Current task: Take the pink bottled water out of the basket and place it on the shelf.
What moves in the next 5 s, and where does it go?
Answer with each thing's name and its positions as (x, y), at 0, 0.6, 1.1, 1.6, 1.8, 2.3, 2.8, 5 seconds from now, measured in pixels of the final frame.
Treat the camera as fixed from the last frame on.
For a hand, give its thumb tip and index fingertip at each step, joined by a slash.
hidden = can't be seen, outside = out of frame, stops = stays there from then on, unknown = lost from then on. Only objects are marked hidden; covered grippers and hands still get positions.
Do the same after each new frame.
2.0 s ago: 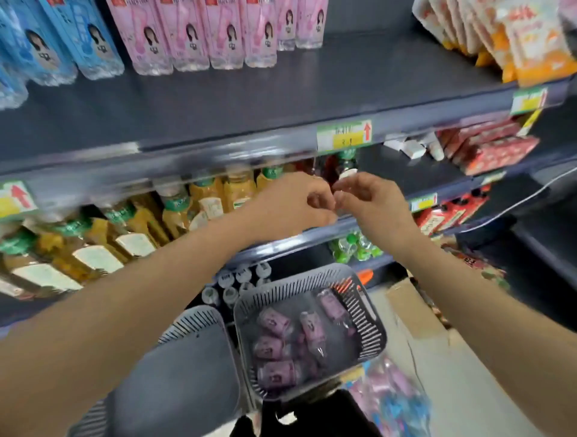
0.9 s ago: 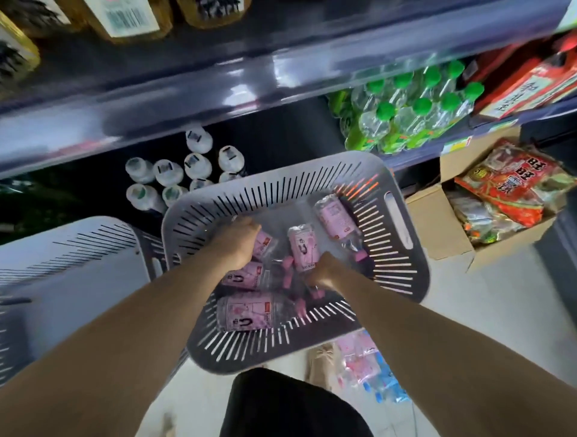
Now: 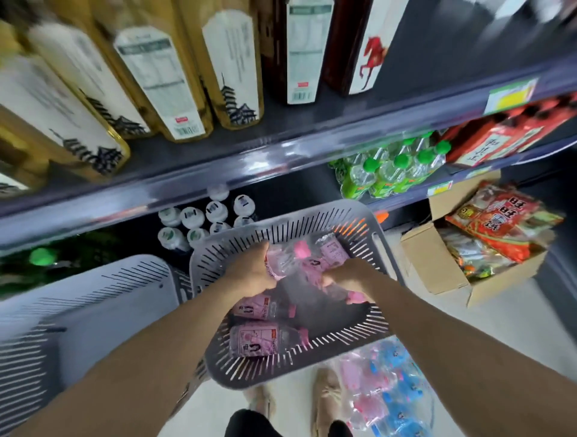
pink water bottle: (263, 341) (263, 341) hidden hidden hidden hidden hidden (279, 338)
right hand: (321, 286)/(327, 282) outside unknown

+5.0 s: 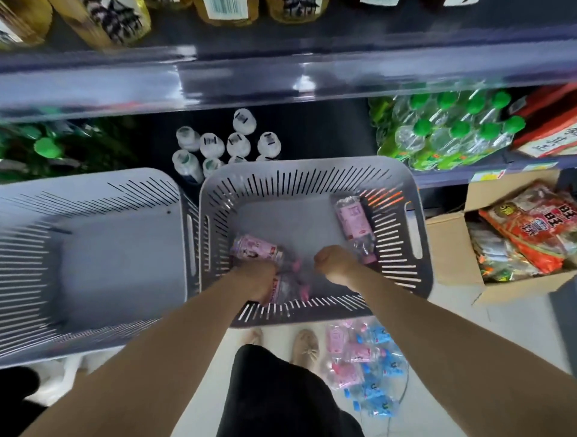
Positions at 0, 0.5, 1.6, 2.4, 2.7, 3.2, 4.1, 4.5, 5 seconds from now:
pink water bottle: (279, 289) (276, 277) hidden hidden hidden hidden hidden hidden hidden
left hand: (264, 294)/(280, 273) (259, 291)/(278, 252) unknown
right hand: (320, 265)/(317, 264) (292, 270)/(289, 268) unknown

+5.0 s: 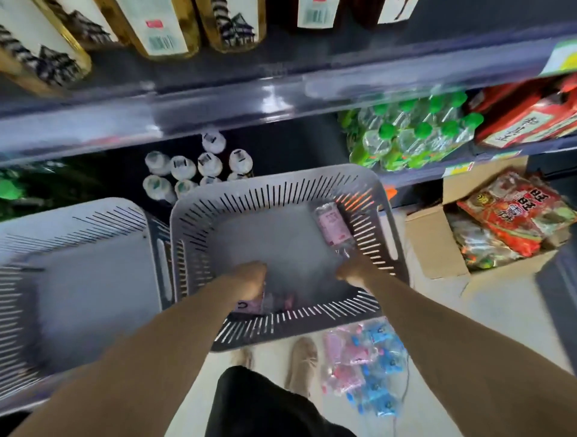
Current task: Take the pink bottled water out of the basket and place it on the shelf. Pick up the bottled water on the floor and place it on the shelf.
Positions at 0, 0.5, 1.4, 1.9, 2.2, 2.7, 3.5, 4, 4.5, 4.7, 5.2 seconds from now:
pink water bottle: (334, 228) (332, 230) (463, 103) hidden hidden hidden hidden hidden hidden hidden hidden
right hand: (344, 281)/(338, 253) (332, 259)/(337, 255) unknown

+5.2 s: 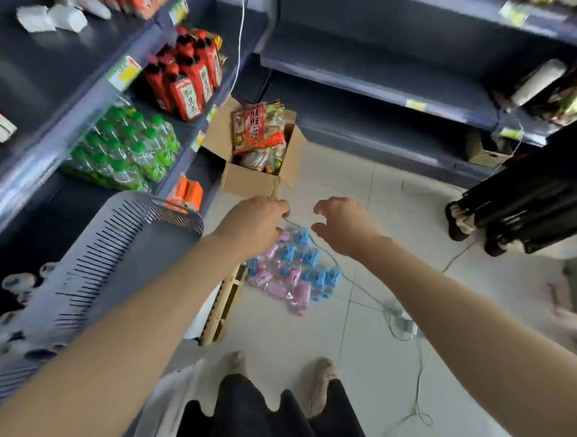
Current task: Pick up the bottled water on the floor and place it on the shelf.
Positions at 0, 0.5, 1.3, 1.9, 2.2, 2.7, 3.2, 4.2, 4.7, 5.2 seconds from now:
pink water bottle: (261, 278) (261, 278) (261, 278) (261, 278) (261, 278) (293, 292) (290, 294) (258, 260) hidden hidden
pink water bottle: (293, 277) (293, 277) (293, 277) (293, 277) (293, 277) (292, 282) (284, 273) (257, 170) hidden hidden
left hand: (279, 226)/(284, 213) (288, 278)/(287, 275) (270, 266)/(273, 258) (271, 282)/(270, 277) (276, 295)/(275, 285) (277, 292)/(281, 281) (274, 296)/(272, 288) (227, 232)/(198, 216) unknown
right hand: (317, 220)/(319, 212) (315, 280)/(315, 274) (308, 255)/(302, 251) (304, 263)/(294, 262) (301, 271)/(291, 269) (296, 278)/(284, 275) (288, 278)/(281, 267) (246, 152)/(241, 151) unknown

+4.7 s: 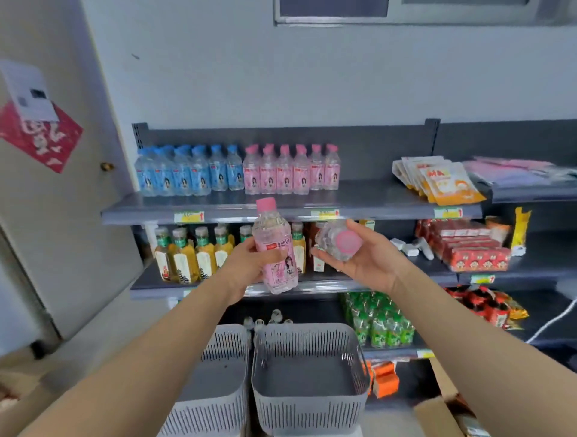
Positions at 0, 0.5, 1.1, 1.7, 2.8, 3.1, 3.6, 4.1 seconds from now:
pink water bottle: (274, 248) (260, 184) (298, 170) (313, 176) (321, 171) stops
pink water bottle: (337, 240) (308, 186) (332, 183) (337, 176) (334, 172) stops
left hand: (286, 255)/(283, 241) (268, 188)/(267, 182) (304, 174)/(300, 169) (319, 183)/(311, 176) (323, 177)/(322, 177) (339, 205)/(341, 202) (397, 331)/(401, 328) outside
right hand: (342, 224)/(323, 227) (301, 180)/(299, 179) (331, 168)/(331, 171) (334, 183)/(345, 172) (345, 173)/(342, 170) (352, 196)/(350, 193) (433, 330)/(425, 325) outside

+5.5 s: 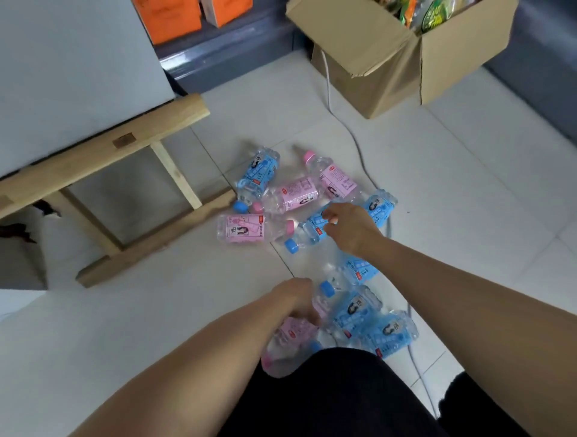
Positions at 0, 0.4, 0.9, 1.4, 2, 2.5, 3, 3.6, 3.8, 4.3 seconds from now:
pink water bottle: (292, 337) (269, 298) (232, 267) (239, 230) hidden hidden hidden hidden hidden hidden
pink water bottle: (252, 228) (252, 228) (245, 228) (295, 185) hidden hidden hidden hidden hidden hidden
left hand: (320, 320)/(307, 295) (292, 277)/(285, 255) (227, 262)/(214, 251) (228, 226)/(236, 223) unknown
right hand: (329, 223)/(322, 215) (297, 216)/(287, 205) (277, 238)/(276, 219) (294, 155)/(295, 145) unknown

